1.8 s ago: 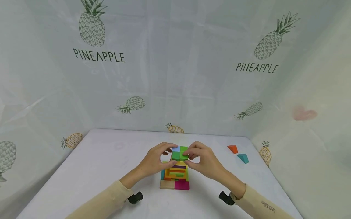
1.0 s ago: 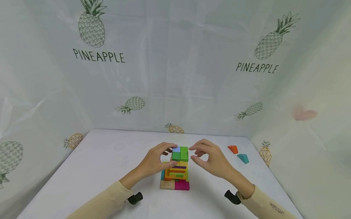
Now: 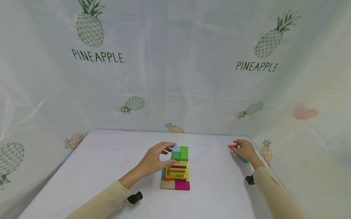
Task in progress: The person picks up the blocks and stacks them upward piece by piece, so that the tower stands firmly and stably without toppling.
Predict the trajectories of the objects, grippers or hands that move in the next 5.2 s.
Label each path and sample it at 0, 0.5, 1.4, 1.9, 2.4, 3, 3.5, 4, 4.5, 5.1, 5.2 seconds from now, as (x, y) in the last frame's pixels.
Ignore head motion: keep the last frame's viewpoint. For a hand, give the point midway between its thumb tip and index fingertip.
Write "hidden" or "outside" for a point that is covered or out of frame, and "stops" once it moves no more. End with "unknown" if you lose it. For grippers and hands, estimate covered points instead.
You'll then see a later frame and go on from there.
orange triangular block: (233, 148) (231, 148) (199, 138) (183, 147) (180, 147) stops
teal triangular block: (243, 160) (243, 160) (243, 160) (243, 160) (243, 160) (243, 160) (243, 160) (243, 160) (243, 157) (235, 154) (230, 151)
right hand: (236, 147) (236, 149) (204, 140) (187, 148) (182, 149) (188, 146) (222, 147) (242, 153) (249, 159) (240, 156) (235, 153)

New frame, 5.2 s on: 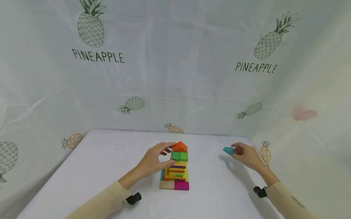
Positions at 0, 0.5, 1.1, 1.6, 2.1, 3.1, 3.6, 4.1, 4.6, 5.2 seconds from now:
teal triangular block: (229, 151) (200, 149) (181, 153) stops
left hand: (176, 155) (176, 155) (176, 155) (176, 154) (176, 153) (175, 158) (175, 158) (174, 158) (169, 162) (169, 174)
right hand: (235, 153) (205, 152) (186, 156) (184, 157) (183, 155) (184, 157) (183, 157) (184, 157) (188, 167) (186, 177)

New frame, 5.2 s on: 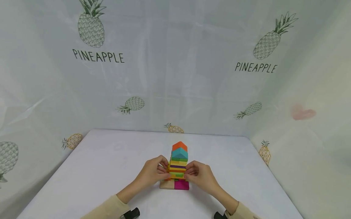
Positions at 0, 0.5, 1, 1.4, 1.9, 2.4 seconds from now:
left hand: (170, 174) (170, 174) (169, 174) (171, 169) (173, 165) unknown
right hand: (186, 176) (185, 177) (186, 176) (187, 167) (186, 165) unknown

